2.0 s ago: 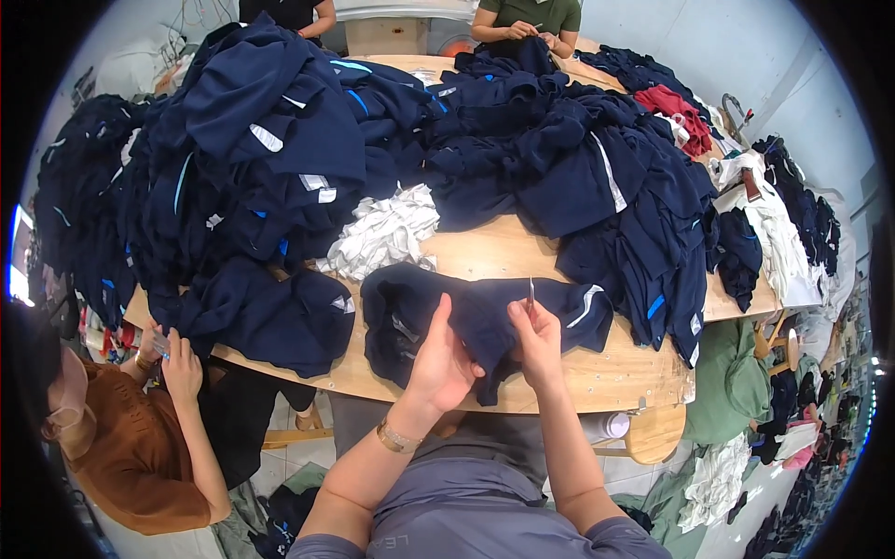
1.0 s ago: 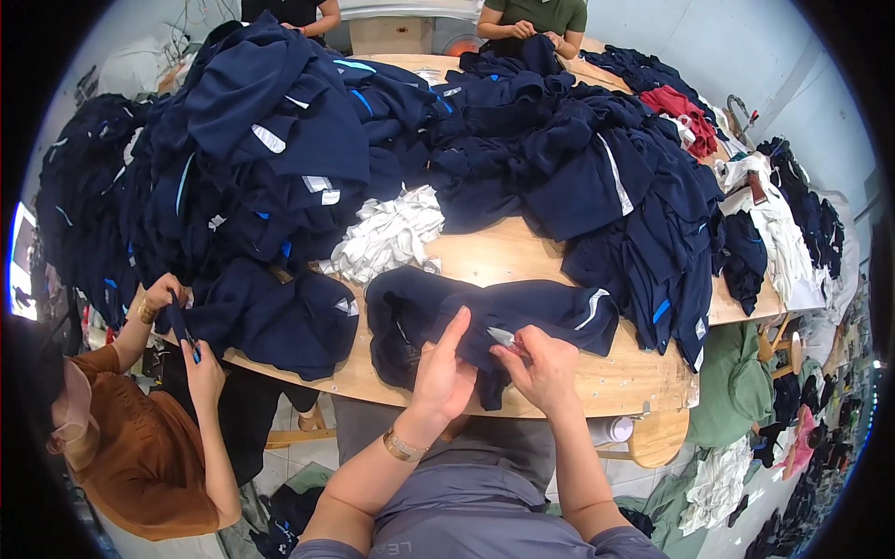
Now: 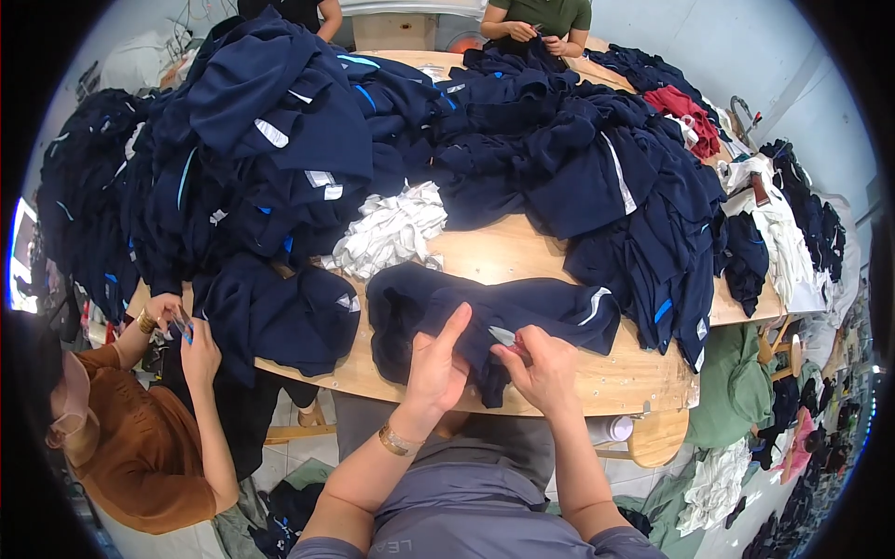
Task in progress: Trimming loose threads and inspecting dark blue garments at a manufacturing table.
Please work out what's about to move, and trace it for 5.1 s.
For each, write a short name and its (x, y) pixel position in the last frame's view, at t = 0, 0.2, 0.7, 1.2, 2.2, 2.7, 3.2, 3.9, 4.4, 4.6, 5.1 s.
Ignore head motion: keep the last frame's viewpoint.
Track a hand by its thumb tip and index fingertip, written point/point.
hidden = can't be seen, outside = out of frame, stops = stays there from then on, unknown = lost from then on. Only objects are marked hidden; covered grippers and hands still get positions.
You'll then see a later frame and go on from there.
red-handled thread snips: (508, 340) (505, 338) (548, 310) (533, 330) (480, 350) (490, 340) (494, 319) (460, 336) (516, 315) (506, 338) (596, 337)
navy shorts with white stripes: (482, 319) (483, 318) (479, 327) (448, 338) (463, 332) (457, 328) (455, 324) (456, 324) (456, 330) (454, 336) (483, 321)
left hand: (462, 310)/(473, 309) (464, 311)/(478, 305) (412, 305)/(441, 304) (347, 332)/(318, 314) (447, 326)/(445, 329) (446, 319)/(443, 325) (402, 302)/(405, 305) (415, 316)/(415, 321) (428, 325)/(425, 327) (444, 354)/(446, 349) (366, 341)/(356, 333)
right hand: (497, 348)/(522, 348) (494, 348)/(520, 347) (523, 321)/(538, 328) (510, 345)/(534, 334) (457, 350)/(467, 341) (471, 339)/(481, 336) (474, 336)/(485, 345) (451, 348)/(474, 354) (483, 335)/(502, 315) (495, 339)/(502, 318) (573, 326)/(589, 323)

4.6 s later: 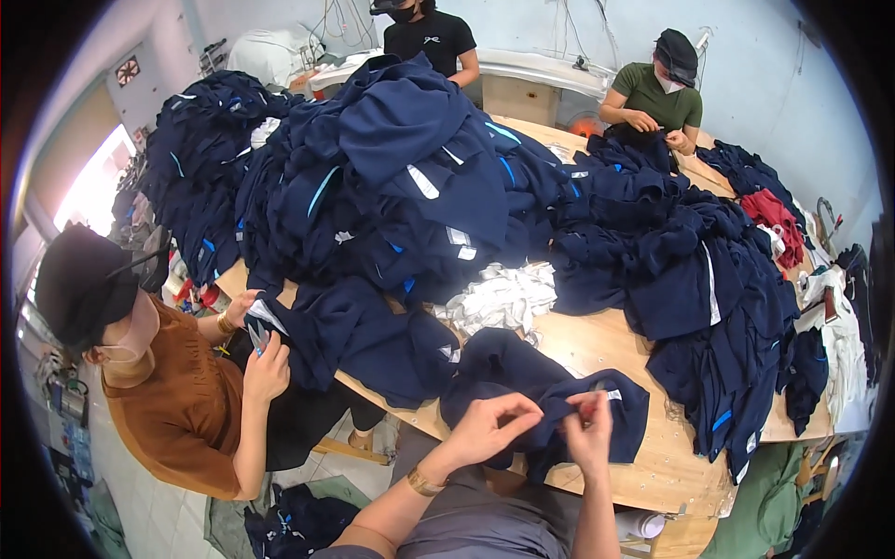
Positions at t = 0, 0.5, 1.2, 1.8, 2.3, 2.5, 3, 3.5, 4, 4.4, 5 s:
red-handled thread snips: (585, 414) (659, 429) (597, 403) (599, 414) (770, 367) hidden (710, 343) (670, 410) (661, 345) (607, 418) (646, 441)
navy shorts with white stripes: (538, 402) (565, 395) (558, 396) (560, 410) (577, 386) (603, 334) (562, 383) (554, 389) (551, 380) (529, 396) (528, 407)
left hand: (531, 415)/(533, 411) (459, 387)/(450, 377) (465, 391)/(459, 385) (504, 436)/(495, 425) (474, 325)/(467, 326) (450, 208)/(431, 246) (518, 305)/(516, 279) unknown
right hand: (574, 412)/(586, 395) (642, 415)/(656, 415) (577, 417)/(591, 409) (579, 424)/(591, 418) (723, 340)/(743, 360) (850, 322)/(862, 346) (689, 347)/(702, 354) (650, 400)/(663, 409) (636, 357)/(644, 354) (592, 417)/(600, 421) (625, 430)/(629, 448)

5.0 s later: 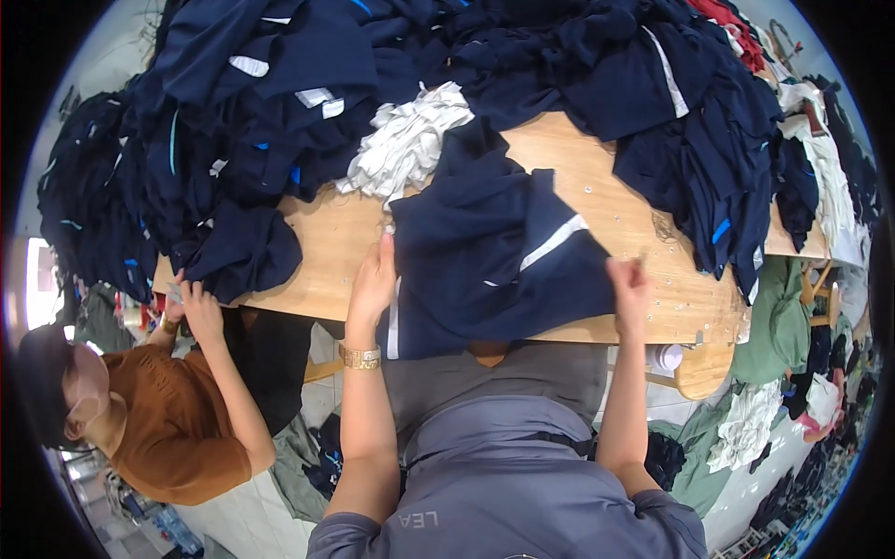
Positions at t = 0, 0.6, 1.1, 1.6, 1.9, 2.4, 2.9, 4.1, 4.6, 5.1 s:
red-handled thread snips: (638, 268) (651, 284) (647, 281) (647, 282) (641, 276) (647, 277) (653, 277) (632, 278) (638, 105) (610, 49)
navy shorts with white stripes: (487, 259) (509, 250) (521, 237) (540, 221) (537, 223) (606, 151) (233, 17) (213, 40) stops
navy shorts with white stripes: (629, 84) (629, 84) (629, 84) (629, 84) (629, 84) (629, 84) (629, 84) (629, 84) (627, 74) (635, 62)
white label strip: (445, 270) (445, 270) (445, 270) (445, 270) (445, 270) (445, 270) (445, 270) hidden (482, 152) hidden
left hand: (383, 237)/(387, 253) (479, 245)/(467, 222) (499, 215)/(479, 182) (534, 207)/(519, 197) (537, 216)/(519, 203) outside (200, 36)/(203, 28) (469, 266)/(450, 224) (488, 238)/(473, 209) (459, 152)/(456, 122)
right hand: (609, 259)/(619, 279) (641, 266)/(642, 287) (639, 265)/(640, 285) (640, 267)/(640, 287) (631, 261)/(632, 280) (655, 270)/(653, 277) (642, 264)/(644, 278) (626, 271)/(631, 285) (621, 97)/(626, 103) (597, 50)/(607, 56)

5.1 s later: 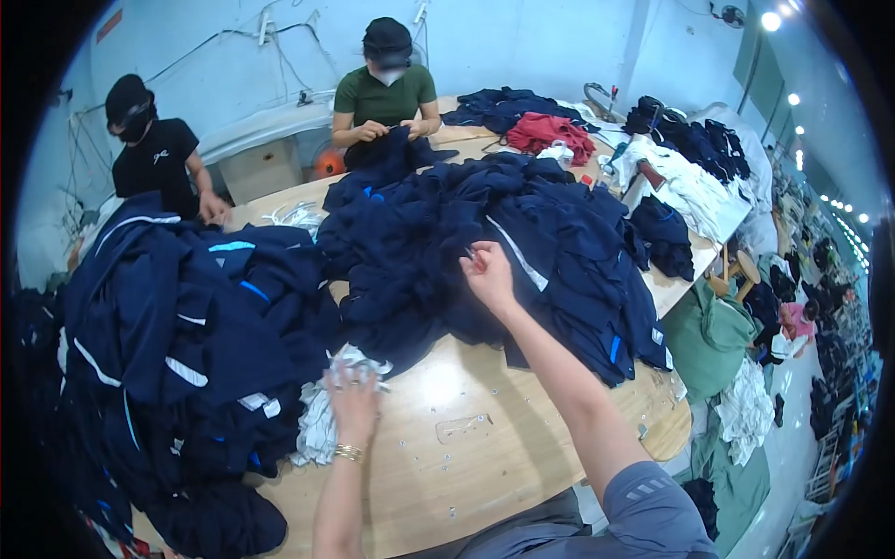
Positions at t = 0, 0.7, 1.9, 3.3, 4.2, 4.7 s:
red-handled thread snips: (473, 254) (527, 250) (701, 271) (616, 358) (462, 514) (503, 424)
navy shorts with white stripes: (496, 266) (532, 281) (512, 427) (465, 455) (476, 447) (483, 432)
left hand: (380, 394)/(368, 368) (428, 469)/(411, 447) (451, 556)/(428, 522) (336, 495)/(326, 488) (391, 495)/(408, 508) (423, 431)/(437, 431)
right hand: (463, 261)/(472, 261) (512, 261)/(521, 266) (671, 274)/(671, 270) (590, 355)/(588, 359) (465, 503)/(477, 504) (506, 429)/(509, 425)

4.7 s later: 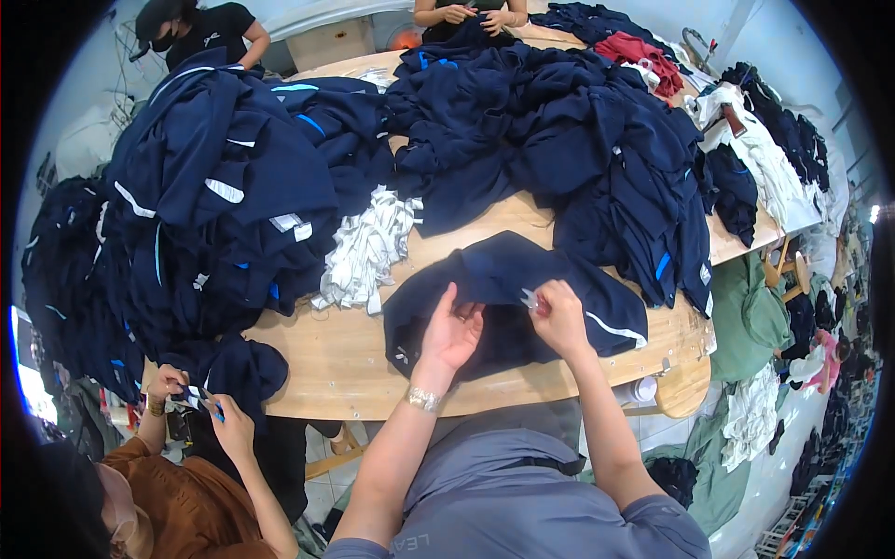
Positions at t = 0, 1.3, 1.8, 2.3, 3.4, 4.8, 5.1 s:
red-handled thread snips: (533, 300) (471, 331) (477, 328) (498, 299) (500, 319) (575, 313) (593, 303)
navy shorts with white stripes: (510, 300) (517, 305) (519, 304) (508, 322) (521, 320) (500, 301) (494, 296)
left hand: (449, 288)/(464, 293) (420, 330)/(427, 311) (427, 338)/(431, 317) (463, 397)/(466, 402) (432, 313)/(451, 320) (468, 362)/(447, 335) (484, 327)/(476, 308)
right hand: (534, 308)/(538, 303) (458, 340)/(484, 337) (465, 337)/(492, 335) (477, 317)/(504, 313) (482, 335)/(503, 335) (560, 321)/(581, 316) (570, 307)/(590, 307)

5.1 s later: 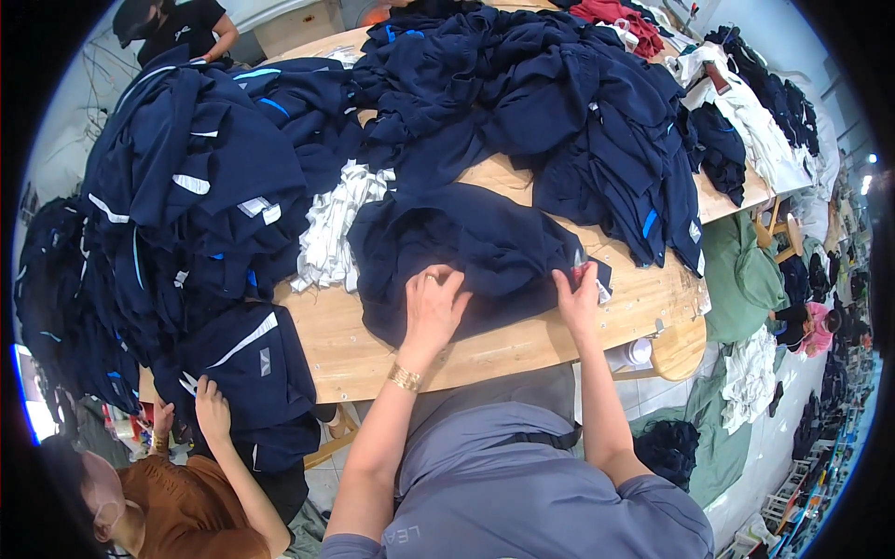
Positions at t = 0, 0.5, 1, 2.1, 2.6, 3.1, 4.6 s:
red-handled thread snips: (579, 266) (579, 230) (477, 289) (471, 306) (468, 312) (508, 277) (548, 256)
navy shorts with white stripes: (475, 263) (456, 281) (458, 278) (462, 267) (465, 263) (462, 277) (450, 282)
left hand: (467, 295)/(457, 276) (333, 283)/(382, 270) (395, 296)/(421, 289) (411, 294)/(428, 290) (422, 298)/(440, 296) (388, 300)/(398, 302) (364, 304)/(358, 304)
right hand: (555, 271)/(576, 270) (560, 242)/(583, 242) (462, 306)/(482, 304) (460, 321)/(487, 312) (462, 326)/(489, 318) (494, 291)/(516, 297) (517, 269)/(535, 270)

